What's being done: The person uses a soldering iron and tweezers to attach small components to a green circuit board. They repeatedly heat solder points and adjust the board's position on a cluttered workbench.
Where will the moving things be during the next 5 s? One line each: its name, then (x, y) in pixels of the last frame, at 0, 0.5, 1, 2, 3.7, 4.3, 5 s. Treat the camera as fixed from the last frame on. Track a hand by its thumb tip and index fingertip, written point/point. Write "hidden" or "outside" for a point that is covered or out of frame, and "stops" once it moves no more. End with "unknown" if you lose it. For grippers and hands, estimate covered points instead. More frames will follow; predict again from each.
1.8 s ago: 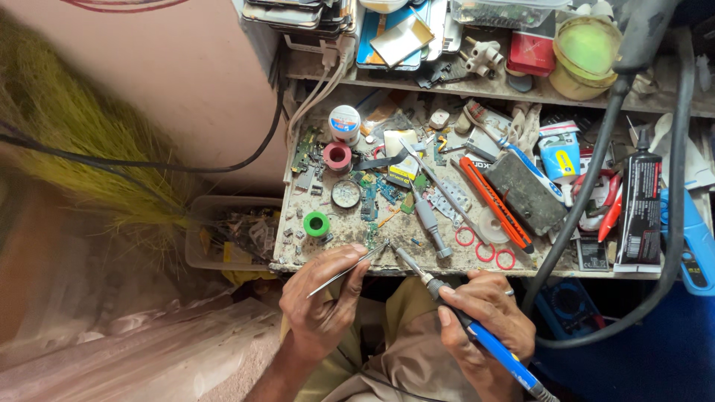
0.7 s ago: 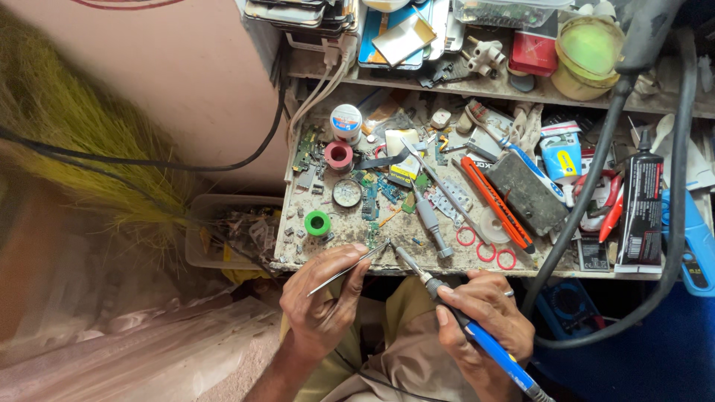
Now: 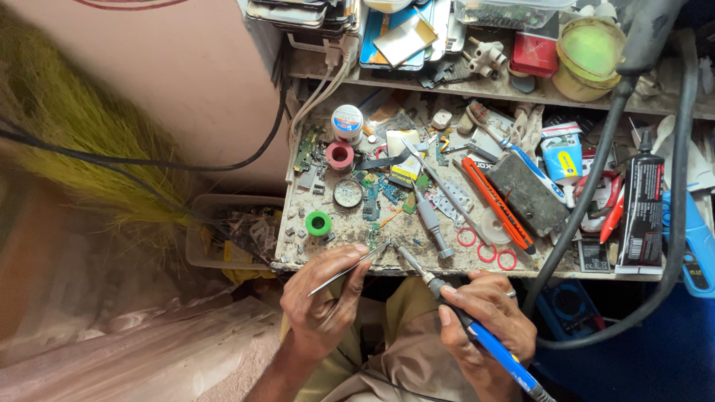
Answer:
right hand: (442, 307)/(448, 288) (440, 305)/(447, 287) (448, 299)/(457, 282) (445, 301)/(454, 285) (445, 299)/(454, 282) (454, 299)/(463, 284) (454, 300)/(461, 285)

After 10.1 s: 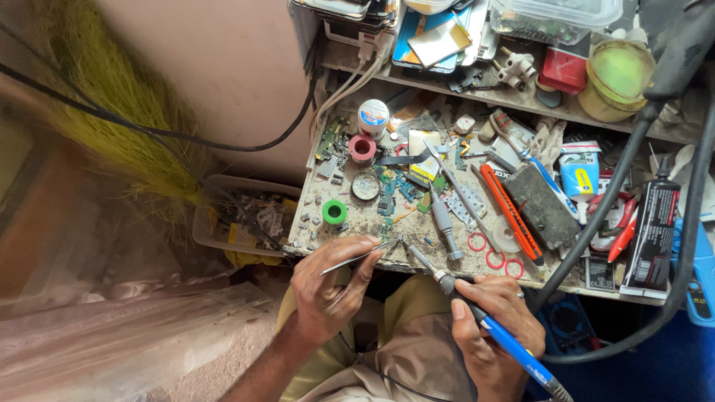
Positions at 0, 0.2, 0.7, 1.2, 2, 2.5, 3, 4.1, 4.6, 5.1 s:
blue soldering iron: (487, 323) (487, 321) (489, 321) (488, 322) (486, 321) (490, 322) (495, 324) (508, 325) (465, 287) (449, 269)
metal tweezers: (357, 256) (357, 257) (357, 257) (357, 257) (357, 257) (357, 258) (354, 257) (350, 260) (341, 267) (313, 294)
left hand: (379, 254)/(368, 242) (379, 254)/(368, 243) (378, 253)/(368, 244) (379, 253)/(369, 243) (378, 253)/(368, 244) (379, 253)/(368, 242) (377, 251)/(369, 241) (375, 253)/(364, 242) (369, 256)/(353, 242) (343, 283)/(323, 266)
right hand: (457, 303)/(464, 282) (456, 301)/(465, 282) (457, 301)/(466, 281) (456, 301)/(465, 282) (455, 301)/(465, 281) (459, 300)/(469, 282) (463, 302)/(473, 282) (482, 304)/(494, 283) (447, 270)/(448, 261) (422, 245)/(439, 239)

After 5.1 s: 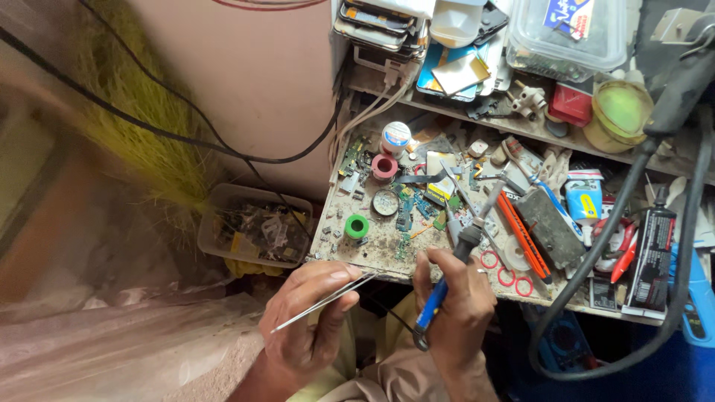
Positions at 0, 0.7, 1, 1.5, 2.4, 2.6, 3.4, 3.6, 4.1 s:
blue soldering iron: (446, 279) (508, 276) (548, 285) (548, 283) (527, 293) (525, 295) (515, 293) (510, 294) (493, 288)
metal tweezers: (325, 301) (381, 238) (428, 212) (415, 221) (410, 233) stops
left hand: (355, 290)/(339, 273) (396, 256)/(382, 215) (431, 242)/(421, 187) (410, 249)/(406, 225) (378, 253)/(366, 252) (383, 252)/(367, 253) (383, 253)/(374, 253) (382, 256)/(371, 250) (397, 258)/(392, 253)
right hand: (421, 257)/(437, 252) (463, 253)/(489, 255) (500, 269)/(542, 270) (497, 262)/(542, 265) (477, 273)/(519, 276) (474, 274)/(515, 277) (466, 274)/(503, 275) (463, 274)/(499, 274) (446, 272)/(480, 270)

